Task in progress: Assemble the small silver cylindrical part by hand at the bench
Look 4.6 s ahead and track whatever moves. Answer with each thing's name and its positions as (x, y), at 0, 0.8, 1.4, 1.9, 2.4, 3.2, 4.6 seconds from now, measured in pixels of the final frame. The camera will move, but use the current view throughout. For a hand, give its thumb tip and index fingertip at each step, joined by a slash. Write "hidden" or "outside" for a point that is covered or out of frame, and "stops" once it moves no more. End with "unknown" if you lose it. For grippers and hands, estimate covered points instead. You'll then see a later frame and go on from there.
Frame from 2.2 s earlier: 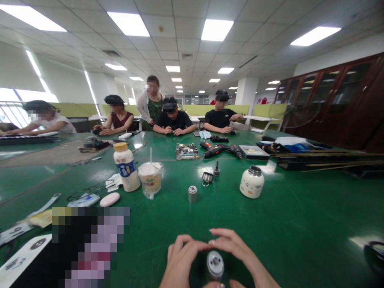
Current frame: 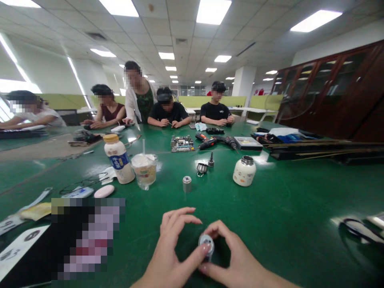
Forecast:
left hand: (199, 244)/(201, 230) (201, 237)/(207, 232) (203, 248)/(211, 237) (205, 245)/(212, 244) (207, 250)/(208, 233) (206, 244)/(209, 241) (211, 269)/(207, 243)
right hand: (204, 269)/(205, 242) (203, 262)/(205, 248) (206, 262)/(202, 246) (206, 265)/(203, 249) (218, 259)/(208, 229) (216, 261)/(206, 229) (211, 239)/(208, 233)

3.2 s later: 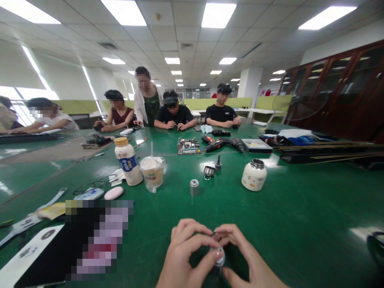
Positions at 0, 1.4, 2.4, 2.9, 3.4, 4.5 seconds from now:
left hand: (217, 251)/(220, 249) (223, 279)/(218, 251) (221, 279)/(218, 249) (209, 257)/(212, 231) (203, 230)/(208, 229) (219, 276)/(211, 238)
right hand: (227, 271)/(217, 236) (222, 247)/(219, 240) (217, 249)/(218, 252) (225, 270)/(220, 237) (216, 275)/(212, 255) (231, 273)/(212, 242)

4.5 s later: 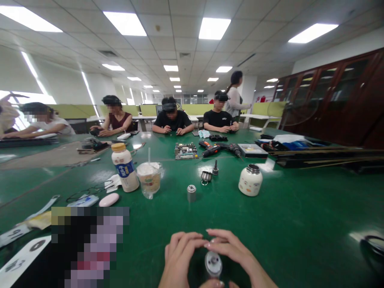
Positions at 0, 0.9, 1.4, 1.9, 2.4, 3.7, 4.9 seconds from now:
left hand: (217, 286)/(209, 245) (216, 277)/(207, 259) unknown
right hand: (228, 281)/(209, 249) (224, 223)/(220, 218) (221, 221)/(218, 221) (211, 257)/(205, 259) (213, 264)/(212, 264) outside/(209, 266) (219, 263)/(209, 250)

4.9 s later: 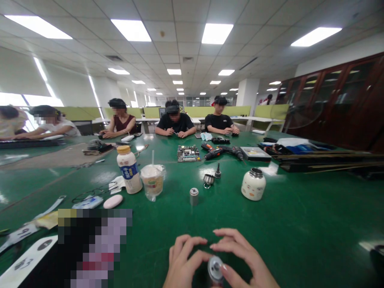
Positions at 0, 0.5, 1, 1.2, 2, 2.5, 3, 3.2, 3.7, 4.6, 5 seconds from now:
right hand: (222, 268)/(212, 255) (228, 228)/(223, 219) (217, 262)/(211, 261) (218, 261)/(212, 263) outside/(209, 269) outside/(207, 267) outside/(208, 254) outside/(210, 251) (220, 275)/(207, 262) (217, 266)/(211, 266) outside/(219, 260)

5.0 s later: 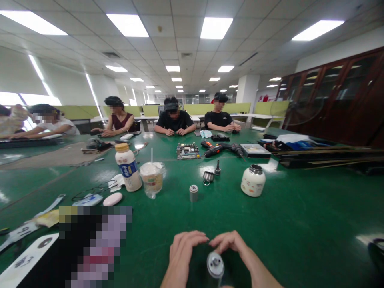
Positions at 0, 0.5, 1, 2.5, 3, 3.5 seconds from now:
left hand: (201, 252)/(208, 241) (207, 249)/(212, 248) (195, 232)/(198, 230) (220, 277)/(212, 261) unknown
right hand: outside/(218, 255) outside/(209, 263) outside/(208, 262) (227, 221)/(226, 216) (217, 247)/(215, 245) (218, 259)/(218, 263)

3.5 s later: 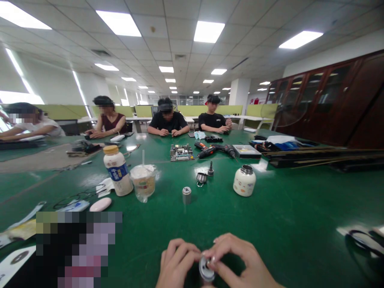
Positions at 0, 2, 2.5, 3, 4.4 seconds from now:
right hand: (210, 261)/(209, 265) outside/(203, 268) (208, 280)/(199, 248) (217, 263)/(207, 253) (206, 285)/(210, 258)

